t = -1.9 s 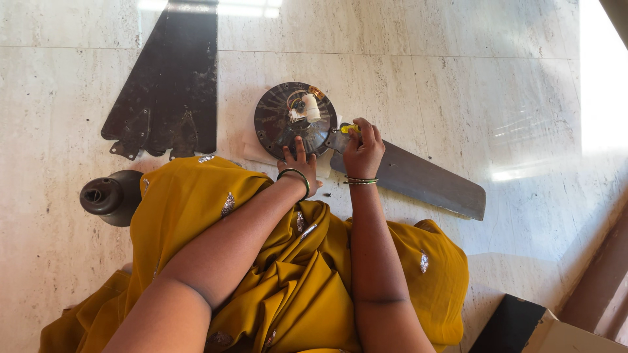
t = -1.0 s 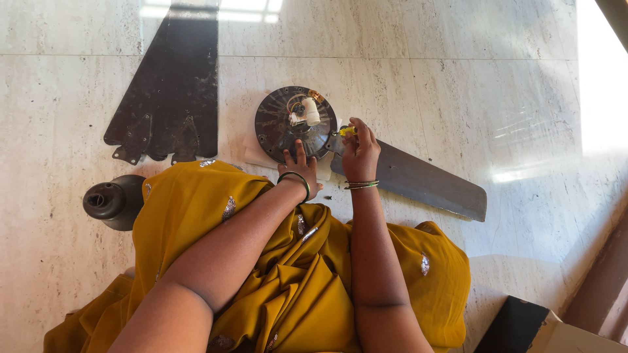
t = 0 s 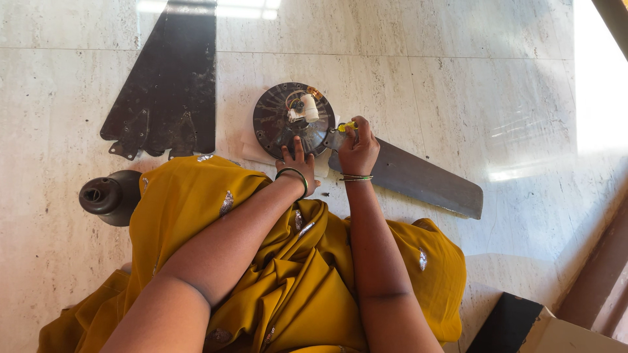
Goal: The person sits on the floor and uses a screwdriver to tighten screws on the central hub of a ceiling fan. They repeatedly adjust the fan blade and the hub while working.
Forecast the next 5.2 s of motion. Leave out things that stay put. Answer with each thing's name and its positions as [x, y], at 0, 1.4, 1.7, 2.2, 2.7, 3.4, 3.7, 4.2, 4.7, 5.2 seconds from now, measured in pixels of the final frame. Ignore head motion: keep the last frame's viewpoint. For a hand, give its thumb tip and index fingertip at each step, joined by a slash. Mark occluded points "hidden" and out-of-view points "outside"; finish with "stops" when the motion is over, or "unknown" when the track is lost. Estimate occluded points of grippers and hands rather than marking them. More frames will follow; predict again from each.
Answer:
yellow-handled screwdriver: [343, 126] [347, 127] [347, 127] [397, 153] hidden hidden hidden [364, 168] [355, 149] [340, 134]
small dark screw: [325, 193] [325, 193] [325, 193] [325, 193] [327, 192] [333, 182] [336, 178] [345, 175] hidden hidden
right hand: [352, 129]/[355, 119] [361, 133]/[358, 115] [360, 133]/[359, 115] [414, 142]/[413, 131] [327, 195]/[333, 186] [321, 195]/[330, 189] [333, 189]/[336, 180] [351, 171]/[355, 171] [340, 150]/[344, 149] [330, 141]/[329, 138]

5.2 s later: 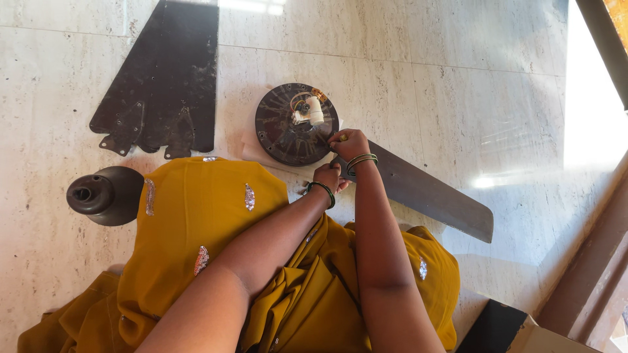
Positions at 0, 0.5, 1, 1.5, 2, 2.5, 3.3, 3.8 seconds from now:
yellow-handled screwdriver: [342, 138] [340, 136] [341, 137] [343, 139] [343, 141] [348, 143] [368, 160] [363, 141]
left hand: [339, 166]/[341, 166] [337, 165]/[341, 167] [335, 164]/[338, 168] [329, 161]/[321, 163] [329, 149]/[327, 142] stops
right hand: [332, 145]/[331, 142] [334, 146]/[332, 142] [334, 144]/[332, 145] [333, 145]/[334, 143] [334, 144]/[335, 142] [333, 142]/[335, 141] [380, 150]/[388, 140] [376, 130]/[382, 129]

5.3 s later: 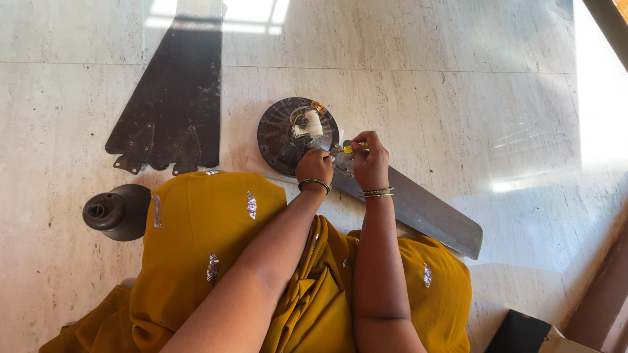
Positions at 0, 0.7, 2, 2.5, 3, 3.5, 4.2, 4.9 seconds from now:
yellow-handled screwdriver: [349, 149] [342, 146] [343, 145] [342, 139] [342, 140] [341, 142] [369, 151] [363, 148]
right hand: [354, 144]/[357, 141] [348, 141]/[351, 137] [347, 139]/[349, 131] [344, 139]/[346, 130] [345, 141]/[346, 129] [342, 142]/[344, 130] [375, 145]/[385, 141] [373, 146]/[379, 137]

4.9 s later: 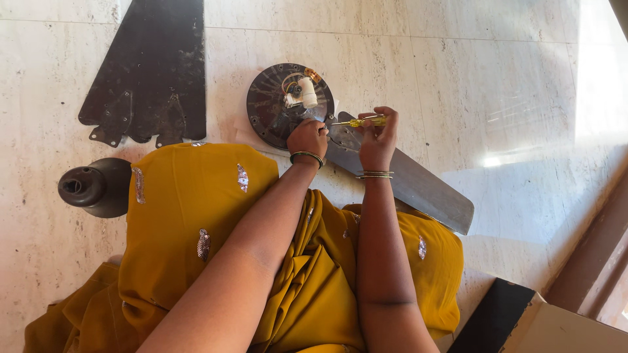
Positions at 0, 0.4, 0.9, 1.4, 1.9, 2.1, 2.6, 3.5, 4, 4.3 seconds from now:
yellow-handled screwdriver: [359, 123] [348, 119] [345, 120] [343, 121] [340, 118] [339, 118] [344, 114] [344, 118] [339, 122] [341, 122]
right hand: [369, 120]/[376, 111] [357, 120]/[359, 107] [352, 120]/[353, 109] [351, 121]/[350, 110] [348, 117]/[347, 107] [342, 114]/[345, 105] [335, 110]/[349, 106] [342, 111]/[355, 104] [336, 117]/[349, 117] [335, 115]/[348, 118]

